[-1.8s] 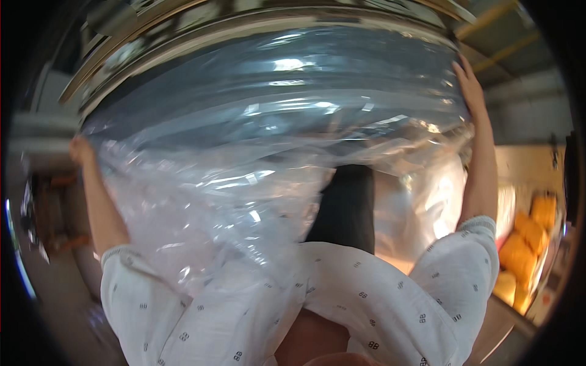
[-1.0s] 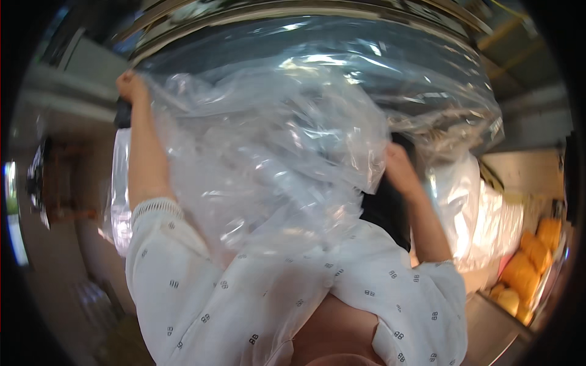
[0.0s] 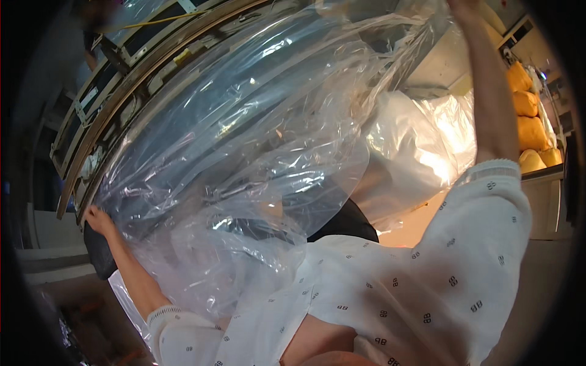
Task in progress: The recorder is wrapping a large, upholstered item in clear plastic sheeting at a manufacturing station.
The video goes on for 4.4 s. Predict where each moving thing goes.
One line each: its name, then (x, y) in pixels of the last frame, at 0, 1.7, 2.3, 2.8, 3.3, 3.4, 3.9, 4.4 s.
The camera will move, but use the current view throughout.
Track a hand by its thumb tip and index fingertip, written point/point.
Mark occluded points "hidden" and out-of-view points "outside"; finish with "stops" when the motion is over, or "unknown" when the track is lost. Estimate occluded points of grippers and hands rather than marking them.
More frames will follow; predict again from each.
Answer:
large crumpled clear plastic sheet: (252, 151) (239, 178) (207, 187) (196, 188) (198, 180) (189, 181) (204, 165) (245, 154)
left hand: (91, 206)/(89, 207) (105, 322)/(101, 316) (79, 242)/(81, 242) (79, 211)/(81, 212) (80, 209)/(82, 212) (77, 218)/(78, 217) (78, 234)/(78, 231) (86, 202)/(86, 198)
right hand: outside (287, 42)/(285, 35) (313, 1)/outside (314, 4)/(317, 6) (316, 2)/(325, 2) outside/(325, 2) (309, 8)/(316, 5) (308, 54)/(316, 34)

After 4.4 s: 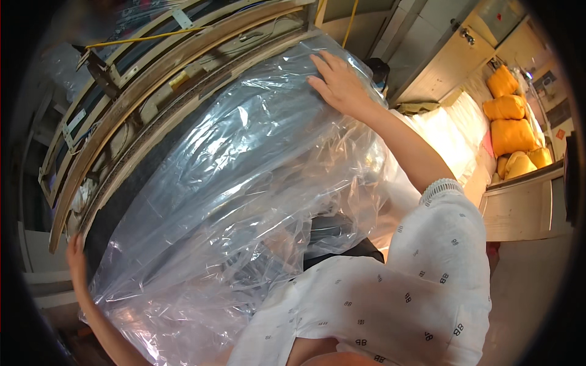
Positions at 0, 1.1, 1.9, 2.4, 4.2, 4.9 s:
large crumpled clear plastic sheet: (247, 192) (274, 185) (206, 198) (204, 197) (267, 184) (266, 177)
left hand: (78, 245)/(77, 240) (170, 311)/(165, 312) (82, 230)/(83, 228) (84, 220)/(85, 228) (166, 290)/(173, 289) (188, 361)/(186, 360)
right hand: (310, 82)/(317, 58) (292, 51)/(295, 44) (266, 42)/(269, 42) (270, 39)/(278, 35) (277, 76)/(267, 64) (283, 64)/(273, 53)

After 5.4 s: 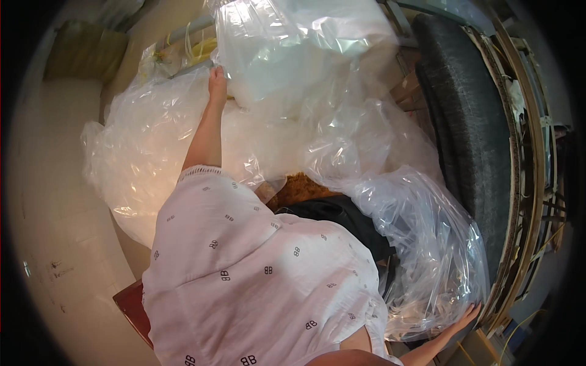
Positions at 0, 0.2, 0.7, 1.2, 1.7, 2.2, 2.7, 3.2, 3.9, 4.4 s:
large crumpled clear plastic sheet: (430, 247) (433, 247) (440, 252) (429, 324) (429, 324) (429, 324) (429, 324) (429, 324) (429, 324) (471, 344)
clear plastic sheet: (284, 59) (281, 56) (151, 113) (309, 220) (364, 252) (465, 330) (384, 328) (416, 316) (404, 311) (420, 329)
left hand: (221, 66)/(222, 64) (188, 50)/(193, 50) (87, 184)/(100, 176) outside (303, 152)/(321, 105) (488, 334)/(491, 338) (423, 293)/(432, 295) (443, 307)/(443, 312) (408, 287)/(415, 292) (493, 306)/(489, 301)
right hand: (473, 306)/(480, 304) (475, 306)/(480, 302) (508, 285)/(518, 274) (401, 298)/(416, 273) (457, 347)/(485, 330) outside outside outside (440, 323)/(441, 318) (443, 338)/(451, 335)

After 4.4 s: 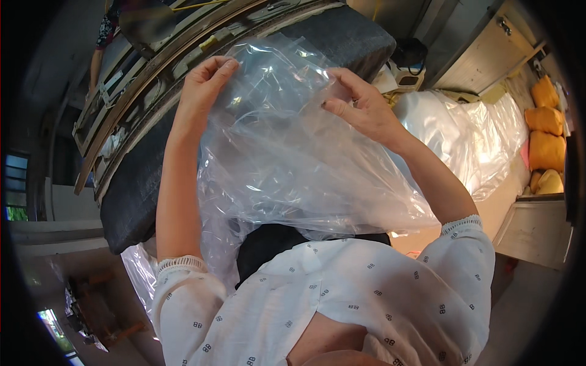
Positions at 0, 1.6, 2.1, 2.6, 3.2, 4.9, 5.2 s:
large crumpled clear plastic sheet: (266, 91) (286, 129) (287, 150) (314, 123) (341, 152) (203, 171) (220, 189)
clear plastic sheet: (320, 169) (456, 204) (420, 174) (428, 174) (424, 158) (304, 205) (374, 215)
left hand: (237, 66)/(242, 71) (396, 156)/(396, 150) (296, 42)/(294, 40) outside (367, 70)/(369, 62) (63, 238)/(62, 237) (105, 169)/(102, 168)

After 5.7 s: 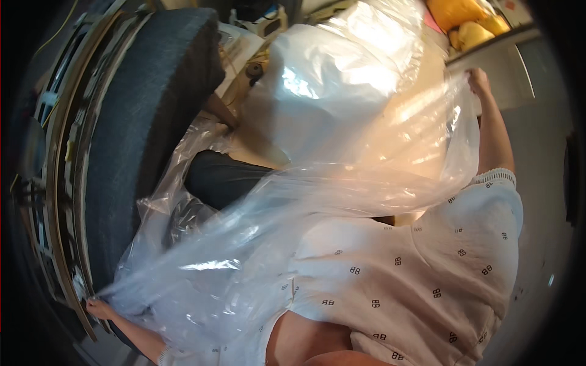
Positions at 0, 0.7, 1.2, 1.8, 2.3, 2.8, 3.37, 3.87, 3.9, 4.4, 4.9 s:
large crumpled clear plastic sheet: (169, 238) (219, 286) (244, 269) (238, 252) (215, 250) (215, 249) (205, 266) (168, 233) (162, 230) (179, 219) (155, 210)
clear plastic sheet: (307, 192) (211, 162) (217, 165) (173, 200) (157, 233) (184, 177) (183, 183) (150, 155) (149, 152) (150, 142) (155, 143)
left hand: (88, 302)/(88, 303) (144, 355)/(145, 357) (130, 343)/(130, 346) (115, 324)/(116, 325) (106, 315)/(106, 316) (105, 315)/(105, 315) (107, 322)/(109, 321) (110, 319)/(110, 316) (110, 318)/(109, 315) (111, 321)/(110, 318) (111, 315)/(112, 314)
right hand: (474, 80)/(472, 79) (193, 40)/(177, 26) (160, 38)/(162, 17) (105, 156)/(85, 163) (233, 117)/(227, 115) (200, 175)/(199, 157) (245, 208)/(235, 203) outside/(143, 25) outside/(131, 19) (285, 71)/(270, 60) unknown

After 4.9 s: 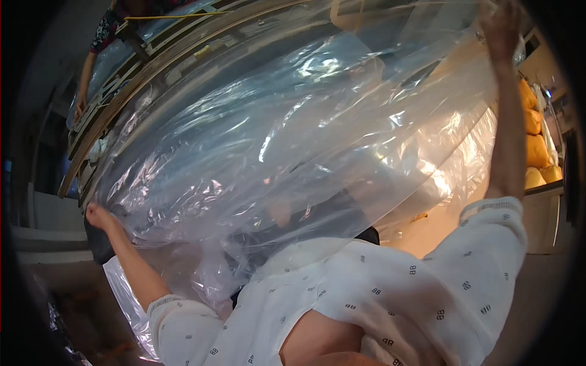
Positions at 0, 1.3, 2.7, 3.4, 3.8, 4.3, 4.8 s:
large crumpled clear plastic sheet: (266, 146) (253, 183) (218, 172) (225, 155) (244, 147) (278, 152) (271, 179)
clear plastic sheet: (247, 110) (247, 145) (201, 149) (216, 127) (245, 119) (293, 117) (270, 113)
left hand: (90, 200)/(90, 201) (83, 292)/(82, 289) (83, 195)/(86, 199) (79, 206)/(83, 208) (69, 224)/(65, 227) (289, 48)/(284, 52) (146, 165)/(147, 166)
right hand: (464, 11)/(470, 0) (318, 48)/(319, 46) (326, 12)/(337, 12) (343, 4)/(339, 11) (362, 36)/(357, 43) (333, 39)/(334, 37) (305, 62)/(305, 59)

